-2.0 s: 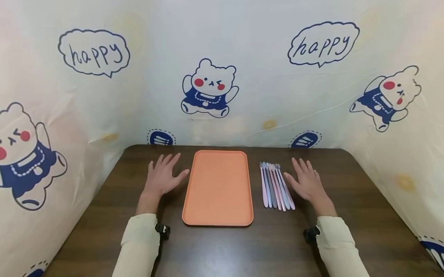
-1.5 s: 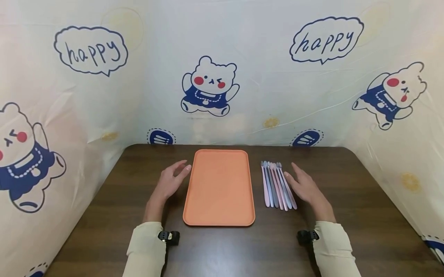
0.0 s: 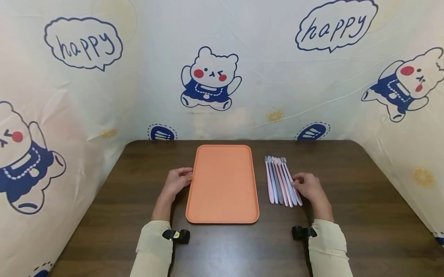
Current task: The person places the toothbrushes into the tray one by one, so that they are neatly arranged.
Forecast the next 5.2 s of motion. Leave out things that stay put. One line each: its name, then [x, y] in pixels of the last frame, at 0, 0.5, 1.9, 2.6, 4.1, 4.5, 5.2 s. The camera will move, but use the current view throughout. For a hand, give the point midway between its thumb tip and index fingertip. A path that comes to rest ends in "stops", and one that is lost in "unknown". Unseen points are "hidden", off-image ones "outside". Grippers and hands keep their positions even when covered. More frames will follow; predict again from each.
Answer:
light pink toothbrush: [292, 182] [291, 183] [293, 181] [289, 179] [278, 178] [275, 178] [269, 178]
right hand: [287, 183] [287, 185] [288, 182] [283, 179] [271, 178] [268, 179] [263, 178]

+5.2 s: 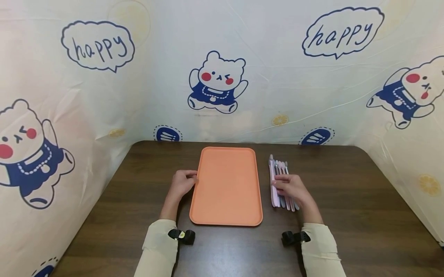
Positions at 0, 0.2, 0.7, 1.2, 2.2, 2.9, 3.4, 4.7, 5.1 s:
light pink toothbrush: [273, 181] [271, 181] [267, 179] [259, 180] [246, 182] [233, 182] [223, 181] [214, 179] [213, 180]
right hand: [267, 181] [265, 180] [261, 179] [252, 181] [240, 182] [225, 182] [215, 181] [206, 180] [206, 181]

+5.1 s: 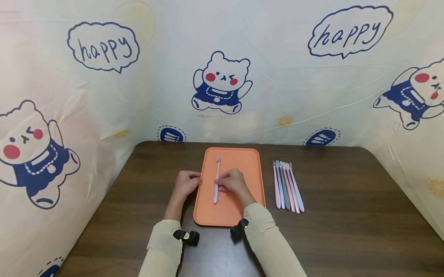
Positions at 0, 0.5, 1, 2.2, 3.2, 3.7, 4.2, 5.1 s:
right hand: [210, 182] [220, 182] [236, 179] [266, 178] [291, 179] [294, 183] [292, 187] [292, 189]

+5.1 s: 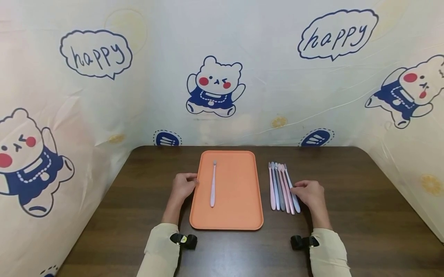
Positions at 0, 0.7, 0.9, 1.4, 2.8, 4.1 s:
light blue toothbrush: [291, 189] [295, 187] [294, 186] [291, 183] [280, 182] [271, 183]
right hand: [287, 190] [289, 187] [288, 186] [285, 183] [274, 182] [266, 183]

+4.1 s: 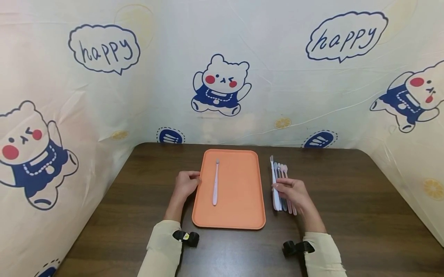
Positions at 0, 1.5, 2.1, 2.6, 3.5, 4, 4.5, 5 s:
light blue toothbrush: [275, 183] [264, 185] [261, 186] [257, 185] [246, 183] [239, 181] [234, 182] [229, 181]
right hand: [269, 183] [258, 184] [255, 186] [251, 183] [240, 182] [233, 181] [227, 181] [222, 181]

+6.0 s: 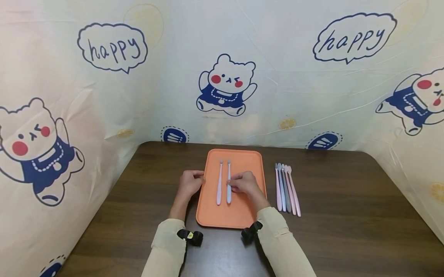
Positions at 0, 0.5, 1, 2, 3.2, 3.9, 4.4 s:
right hand: [222, 181] [222, 183] [222, 183] [236, 184] [249, 182] [267, 177] [284, 177]

